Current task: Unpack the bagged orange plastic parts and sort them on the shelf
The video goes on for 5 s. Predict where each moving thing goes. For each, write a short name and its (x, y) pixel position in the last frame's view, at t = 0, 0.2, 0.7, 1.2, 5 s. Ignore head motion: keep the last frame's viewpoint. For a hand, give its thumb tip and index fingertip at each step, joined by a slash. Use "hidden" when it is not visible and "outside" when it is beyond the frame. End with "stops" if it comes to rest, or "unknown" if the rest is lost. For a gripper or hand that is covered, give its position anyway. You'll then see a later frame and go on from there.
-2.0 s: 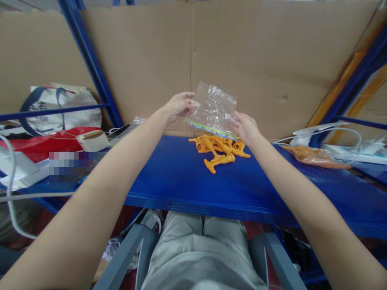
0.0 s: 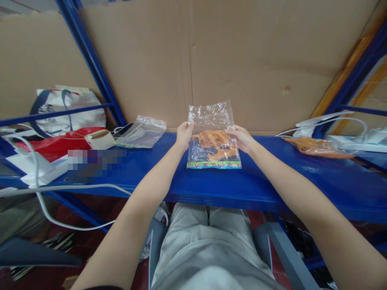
clear plastic bag with colorful header: (213, 135) (213, 134) (222, 124) (235, 112) (141, 131)
left hand: (193, 120)/(193, 126) (191, 117)/(193, 124) (191, 115)/(200, 123) (220, 132)/(223, 141) (212, 147)/(210, 135)
right hand: (222, 130)/(234, 131) (222, 127)/(236, 131) (239, 116)/(236, 122) (247, 120)/(244, 122) unknown

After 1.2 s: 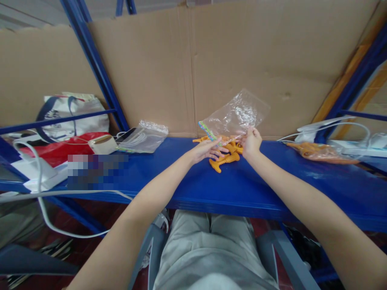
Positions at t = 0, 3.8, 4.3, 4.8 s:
clear plastic bag with colorful header: (236, 118) (144, 137) stops
clear plastic bag with colorful header: (321, 153) hidden (326, 154) (281, 127)
left hand: (222, 137)/(225, 146) (213, 152)/(211, 140) (217, 158)/(211, 140) (217, 151)/(210, 138)

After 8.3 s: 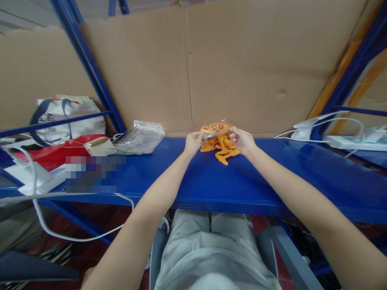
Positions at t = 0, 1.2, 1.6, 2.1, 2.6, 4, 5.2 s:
clear plastic bag with colorful header: (216, 131) (216, 135) (216, 132) (218, 135) (218, 138) (220, 135) (222, 137)
left hand: (203, 132)/(206, 137) (206, 133)/(211, 135) (208, 128)/(211, 126) (208, 130)/(213, 136) (206, 138)/(209, 141) (210, 130)/(215, 136) (211, 128)/(215, 130)
right hand: (230, 128)/(231, 129) (228, 130)/(226, 132) (225, 125)/(224, 125) (227, 134)/(222, 133) (223, 134)/(220, 134) (225, 128)/(222, 127) (232, 125)/(225, 127)

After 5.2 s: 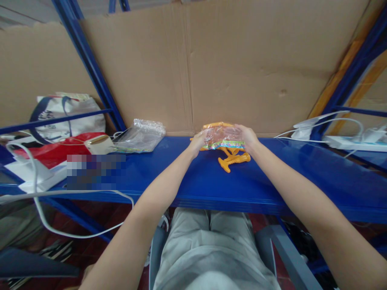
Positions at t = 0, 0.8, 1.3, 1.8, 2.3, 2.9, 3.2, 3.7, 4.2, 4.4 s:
clear plastic bag with colorful header: (222, 136) (225, 123) (218, 131) (215, 133) (218, 136) (216, 138) (218, 134) (231, 121) (235, 111) (216, 102)
left hand: (211, 127)/(216, 130) (197, 112)/(206, 113) (202, 121)/(203, 123) (197, 120)/(199, 128) (196, 121)/(197, 129) (192, 120)/(193, 127) (190, 118)/(194, 126) (209, 136)/(208, 137) (219, 144)/(233, 136) (199, 131)/(209, 126)
right hand: (232, 125)/(225, 126) (238, 116)/(231, 111) (231, 121)/(232, 126) (227, 123)/(230, 127) (231, 121)/(235, 126) (227, 125)/(232, 129) (230, 123)/(233, 126) (247, 115)/(247, 121) (249, 112)/(248, 119) (244, 113)/(244, 119)

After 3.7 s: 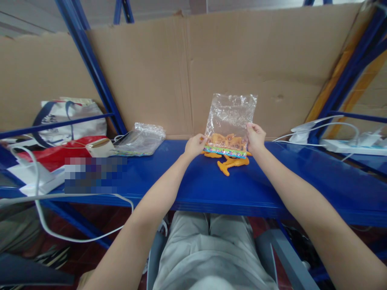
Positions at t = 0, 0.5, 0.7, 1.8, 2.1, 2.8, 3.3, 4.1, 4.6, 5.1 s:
clear plastic bag with colorful header: (230, 126) (233, 115) (215, 107) hidden hidden (142, 140) stops
left hand: (208, 139)/(207, 140) (219, 147)/(232, 139) (198, 135)/(209, 130) unknown
right hand: (245, 119)/(246, 125) (247, 117)/(247, 123) (243, 117)/(242, 123) (219, 146)/(224, 150) (220, 147)/(223, 151) (225, 147)/(222, 150) (229, 161)/(231, 161) (223, 149)/(221, 149) (223, 146)/(221, 144) (223, 146)/(221, 143)

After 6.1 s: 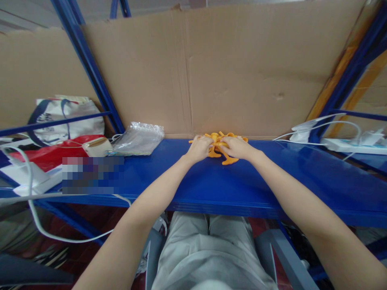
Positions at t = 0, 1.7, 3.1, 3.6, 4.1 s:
orange T-shaped plastic part: hidden (180, 145) (169, 140) (169, 140) hidden
orange plastic socket part: hidden (257, 144) hidden (252, 138) (250, 137)
left hand: (209, 145)/(212, 148) (186, 155)/(187, 152) (164, 147)/(170, 146) (165, 146)/(171, 146) (178, 137)/(183, 135)
right hand: (221, 145)/(220, 146) (253, 148)/(257, 146) unknown

